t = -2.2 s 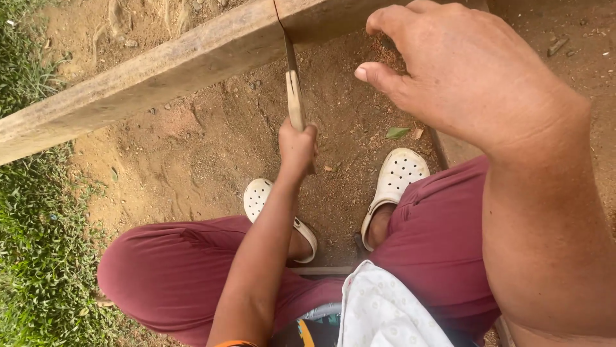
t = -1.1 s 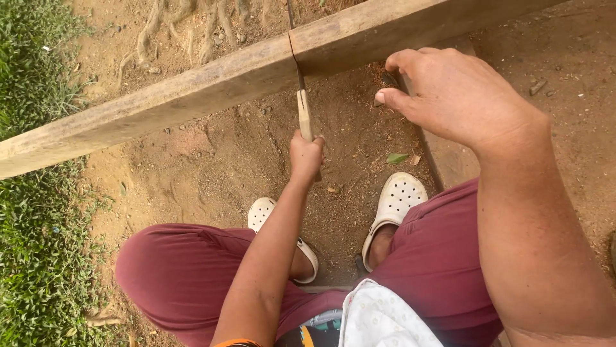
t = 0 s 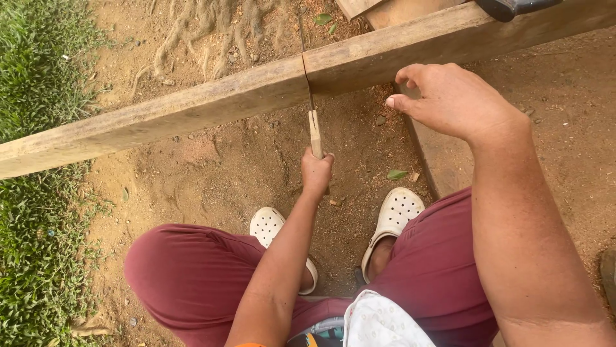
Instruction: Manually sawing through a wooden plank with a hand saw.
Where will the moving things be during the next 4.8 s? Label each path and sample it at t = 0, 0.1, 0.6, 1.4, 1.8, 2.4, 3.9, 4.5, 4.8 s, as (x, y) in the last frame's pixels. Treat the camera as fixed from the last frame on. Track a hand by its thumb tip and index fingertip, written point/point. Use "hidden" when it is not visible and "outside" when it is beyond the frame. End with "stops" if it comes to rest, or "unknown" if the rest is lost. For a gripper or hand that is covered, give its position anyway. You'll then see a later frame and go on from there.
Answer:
hand saw with wooden handle: (312, 104) (312, 108) (320, 139) (319, 153) (310, 160) (335, 158) (336, 178) (334, 172) (318, 145)
left hand: (332, 158)/(326, 155) (333, 161)/(328, 159) (352, 200)/(339, 201) (368, 244)/(349, 203) (230, 132)/(237, 111) (216, 126)/(202, 108) (215, 142)/(196, 135) (209, 144)/(194, 138) (219, 143)/(204, 135)
right hand: (390, 102)/(404, 76) (390, 100)/(406, 75) (392, 97)/(405, 71) (346, 180)/(347, 193) (328, 211)/(335, 208) (352, 219)/(358, 219) (356, 244)/(366, 251) (354, 235)/(364, 236) (337, 184)/(346, 184)

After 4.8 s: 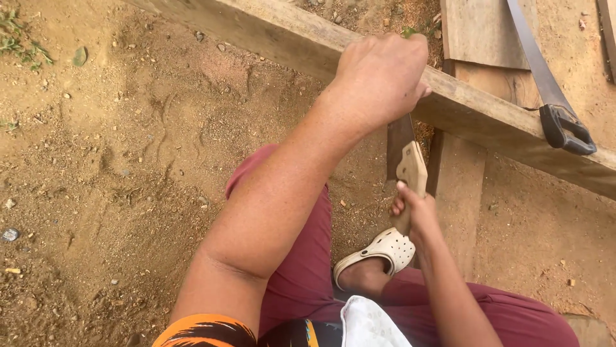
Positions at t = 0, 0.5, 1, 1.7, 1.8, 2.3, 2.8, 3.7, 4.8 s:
hand saw with wooden handle: (401, 143) (399, 179) (410, 142) (411, 131) (407, 153) (392, 179) (412, 124) (409, 130) (398, 175)
left hand: (422, 88)/(404, 65) (426, 88)/(403, 66) (423, 92)/(401, 65) (424, 93)/(400, 68) (423, 96)/(399, 70) (431, 95)/(412, 74) (422, 98)/(399, 70) (426, 102)/(405, 72) (425, 94)/(404, 68)
right hand: (399, 185)/(397, 189) (394, 240)/(394, 247) (400, 187)/(400, 190) (403, 167)/(403, 171) (399, 201)/(399, 205) (384, 234)/(380, 234) (406, 157)/(405, 162) (405, 164)/(403, 167) (396, 228)/(394, 232)

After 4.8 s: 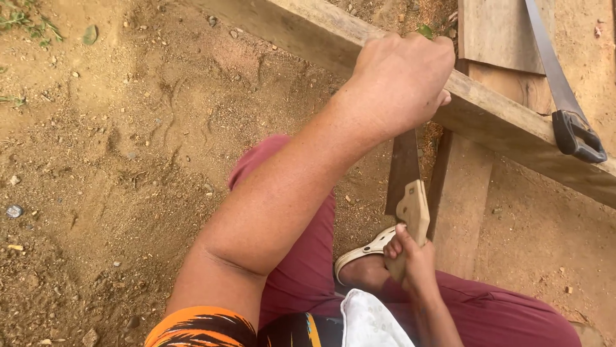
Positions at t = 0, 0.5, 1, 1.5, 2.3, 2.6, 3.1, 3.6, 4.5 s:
hand saw with wooden handle: (404, 173) (415, 166) (426, 112) (407, 173) (411, 170) (429, 109) (406, 187) (420, 153) (431, 131)
left hand: (447, 92)/(427, 64) (442, 92)/(420, 62) (442, 87)/(422, 58) (443, 85)/(421, 57) (445, 88)/(425, 56) (443, 90)/(422, 57) (449, 83)/(428, 57) (447, 75)/(431, 47) (441, 81)/(425, 49)
right hand: (399, 226)/(397, 229) (406, 224)/(405, 226) (415, 145)/(414, 149) (400, 227)/(399, 230) (405, 223)/(402, 225) (419, 128)/(417, 132) (400, 245)/(398, 251) (423, 124)/(421, 129) (414, 144)/(413, 145)

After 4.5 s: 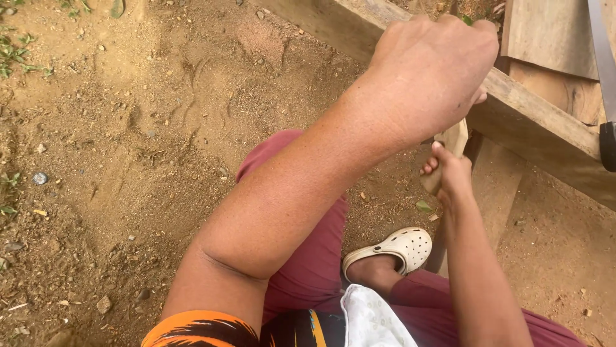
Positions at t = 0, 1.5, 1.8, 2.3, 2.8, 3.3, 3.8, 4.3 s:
hand saw with wooden handle: (454, 135) (429, 165) (427, 168) (451, 125) (421, 188) (434, 147) (434, 185) (473, 116)
left hand: (475, 86)/(462, 49) (479, 84)/(466, 57) (471, 78)/(469, 60) (478, 76)/(472, 50) (480, 88)/(478, 64) (482, 83)/(474, 60) (487, 97)/(476, 69) (470, 91)/(466, 58)
right hand: (435, 146)/(433, 148) (414, 219)/(414, 221) (417, 220)/(416, 222) (434, 134)/(433, 136) (408, 244)/(410, 258) (419, 166)/(419, 166) (418, 249)/(404, 254) (452, 125)/(450, 131)

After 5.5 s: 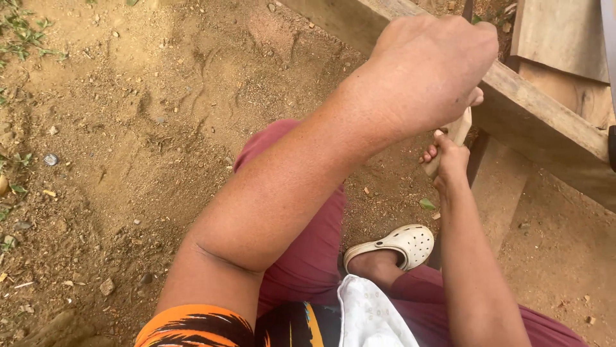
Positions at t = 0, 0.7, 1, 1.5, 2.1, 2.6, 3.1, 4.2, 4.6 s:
hand saw with wooden handle: (458, 125) (431, 168) (461, 140) (442, 142) (450, 152) (460, 120) (446, 141) (467, 115) (437, 161)
left hand: (478, 96)/(472, 61) (477, 85)/(480, 74) (474, 81)/(480, 65) (477, 90)/(478, 71) (478, 95)/(480, 67) (475, 98)/(467, 65) (473, 103)/(474, 71) (479, 83)/(482, 63) (482, 100)/(476, 75)
right hand: (436, 134)/(437, 136) (419, 218)/(420, 216) (441, 136)/(440, 142) (427, 180)/(427, 177) (428, 156)/(429, 162) (438, 127)/(441, 129) (428, 191)/(429, 192) (447, 125)/(448, 127) (421, 216)/(421, 218)

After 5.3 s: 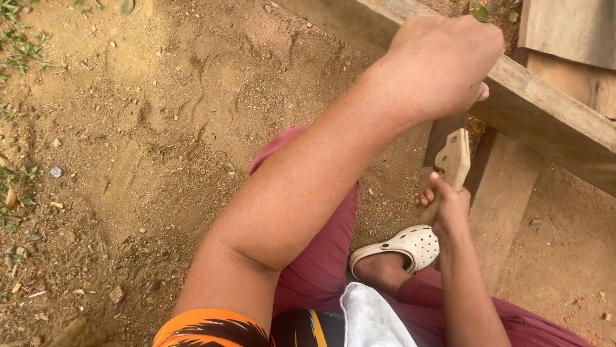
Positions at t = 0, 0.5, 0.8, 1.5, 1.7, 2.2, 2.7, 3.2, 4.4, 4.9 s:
hand saw with wooden handle: (449, 137) (475, 101) (448, 111) (443, 175) (452, 129) (463, 87) (430, 182) (465, 95) (450, 110) (459, 102)
left hand: (481, 88)/(473, 59) (474, 76)/(467, 53) (462, 91)/(451, 61) (471, 108)/(451, 76) (467, 104)/(453, 66) (468, 100)/(450, 59) (479, 109)/(472, 68) (465, 105)/(448, 65) stops
right hand: (432, 176)/(434, 175) (447, 117)/(448, 119) (426, 152)/(427, 151) (417, 241)/(420, 240) (431, 174)/(432, 176) (430, 123)/(430, 124) (405, 252)/(406, 255) (435, 129)/(433, 126) (424, 153)/(424, 153) (430, 141)/(431, 140)

